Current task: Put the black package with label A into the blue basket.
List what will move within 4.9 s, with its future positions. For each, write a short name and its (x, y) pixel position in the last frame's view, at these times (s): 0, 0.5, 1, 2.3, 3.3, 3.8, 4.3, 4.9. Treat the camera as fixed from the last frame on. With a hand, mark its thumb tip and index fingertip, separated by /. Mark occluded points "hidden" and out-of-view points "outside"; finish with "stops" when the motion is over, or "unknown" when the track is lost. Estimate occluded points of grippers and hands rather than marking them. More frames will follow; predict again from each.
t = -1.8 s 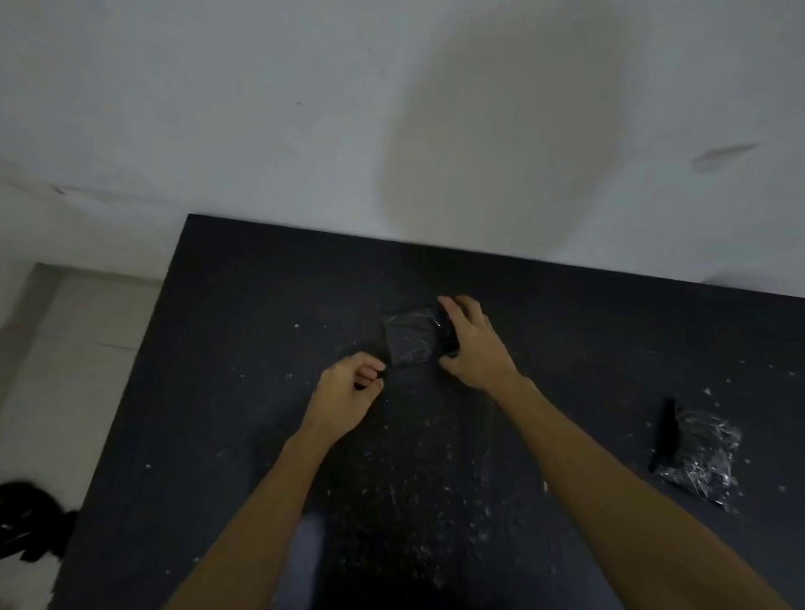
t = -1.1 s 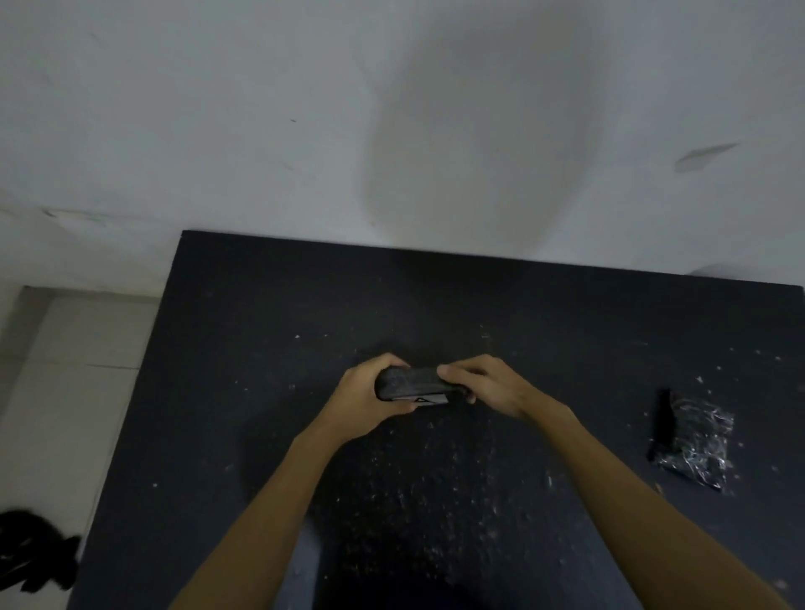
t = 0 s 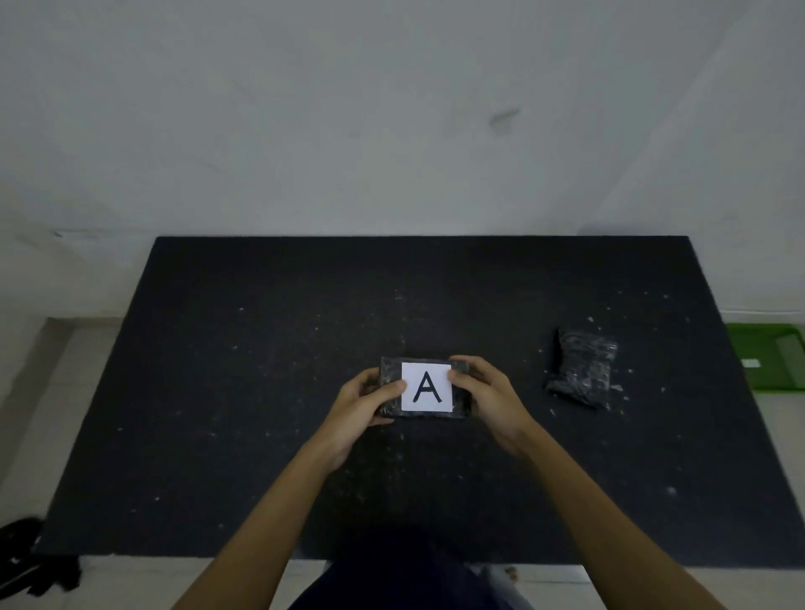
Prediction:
black package with label A: (425, 387) (666, 466) outside (734, 364) (630, 356) (627, 346) stops
left hand: (405, 383)/(402, 373) (649, 460)/(632, 443) (799, 418)/(791, 405) (721, 363)/(711, 359) (629, 371)/(613, 349) (623, 355)/(608, 338) (620, 357)/(605, 339) (734, 342)/(720, 332)
right hand: (449, 375)/(446, 365) (704, 469)/(692, 438) outside (743, 361)/(731, 351) (638, 358)/(642, 345) (633, 356)/(639, 341) (635, 355)/(638, 341) (755, 338)/(747, 326)

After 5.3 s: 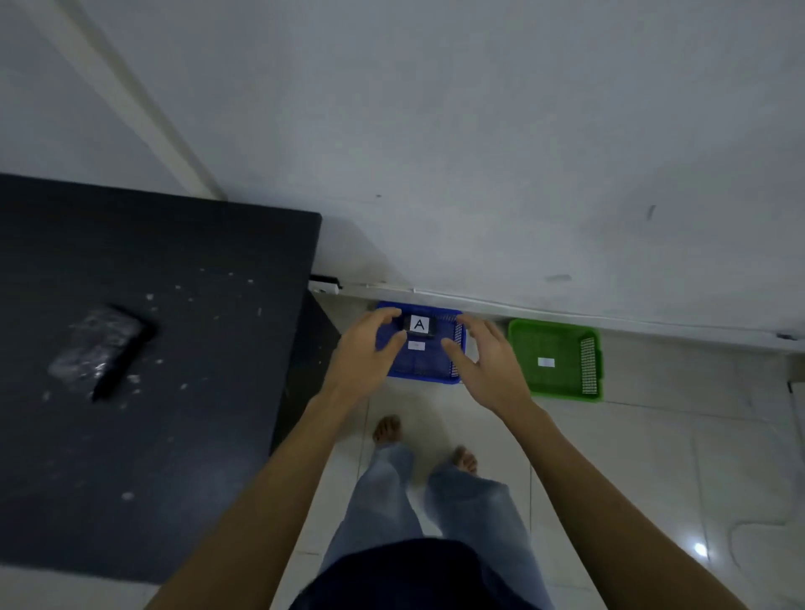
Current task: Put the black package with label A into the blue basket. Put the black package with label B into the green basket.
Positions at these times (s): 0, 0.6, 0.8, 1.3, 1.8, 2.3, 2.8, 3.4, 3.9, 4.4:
black package with label B: (101, 351) (101, 351) (101, 351) (101, 351) (101, 351) (92, 356) (30, 366) outside outside outside
left hand: (400, 332)/(396, 311) (228, 483)/(232, 459) (130, 552)/(132, 527) outside outside outside outside outside outside outside
right hand: (447, 341)/(457, 320) (315, 431)/(326, 392) (217, 475)/(228, 434) (35, 481)/(55, 445) (78, 413)/(88, 379) (129, 375)/(89, 333) (38, 382)/(57, 346) outside outside outside

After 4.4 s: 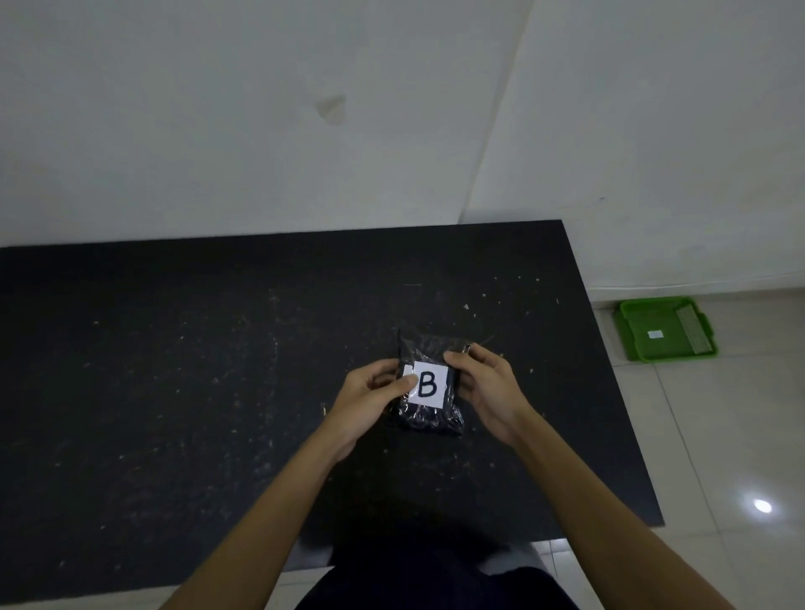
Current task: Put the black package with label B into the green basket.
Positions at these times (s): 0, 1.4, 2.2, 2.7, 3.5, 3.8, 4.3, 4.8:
black package with label B: (429, 382) outside outside (720, 322) (655, 333) (660, 329) (663, 326) (672, 326)
left hand: (416, 379)/(415, 365) outside outside (721, 322)/(714, 318) (642, 339)/(639, 330) (648, 340)/(641, 328) stops
right hand: (445, 359)/(443, 358) outside outside (724, 322)/(718, 319) (654, 344)/(658, 326) (657, 342)/(662, 325) (664, 338)/(664, 323) (666, 335)/(677, 327)

